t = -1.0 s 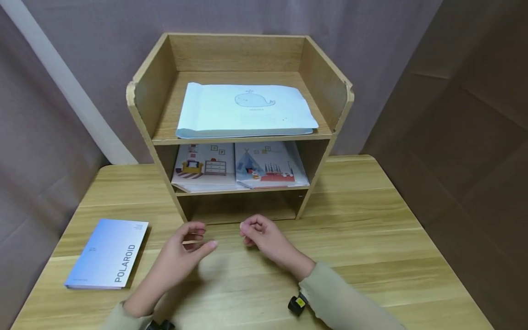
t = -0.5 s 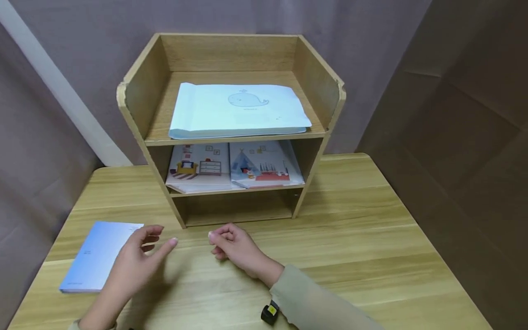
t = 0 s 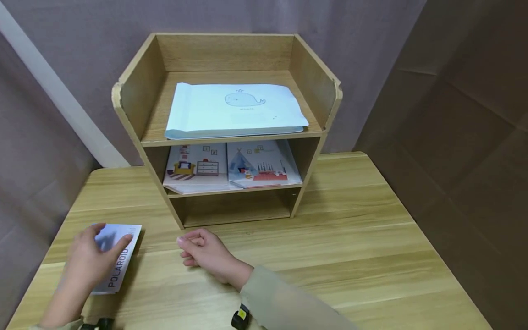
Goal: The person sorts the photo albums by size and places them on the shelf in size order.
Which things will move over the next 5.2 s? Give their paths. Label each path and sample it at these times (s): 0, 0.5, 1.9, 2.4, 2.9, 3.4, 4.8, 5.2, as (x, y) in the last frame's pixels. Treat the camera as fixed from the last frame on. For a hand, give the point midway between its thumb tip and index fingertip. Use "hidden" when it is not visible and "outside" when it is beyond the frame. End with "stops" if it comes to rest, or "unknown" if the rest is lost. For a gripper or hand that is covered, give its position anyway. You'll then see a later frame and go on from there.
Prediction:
small blue and white Polaroid photo album: (104, 258) (105, 258) (137, 260) (153, 262) (189, 257) (221, 245) (235, 218) (233, 217)
left hand: (127, 230) (111, 244) (129, 252) (146, 260) (175, 258) (210, 244) (225, 228) (225, 230)
right hand: (191, 238) (177, 243) (167, 262) (184, 259) (218, 252) (248, 244) (260, 218) (259, 218)

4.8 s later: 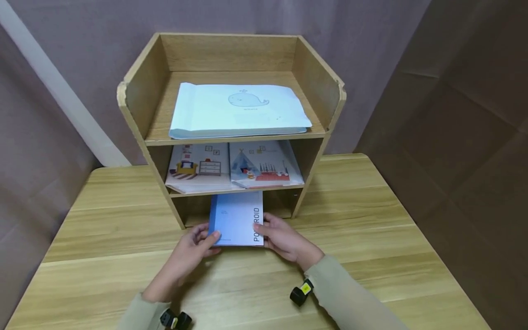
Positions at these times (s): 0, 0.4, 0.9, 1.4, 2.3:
small blue and white Polaroid photo album: (237, 218) (235, 217) (229, 217) (223, 216) (213, 212)
left hand: (226, 228) (226, 230) (220, 230) (215, 231) (206, 227)
right hand: (262, 219) (260, 218) (250, 232) (245, 236) (237, 231)

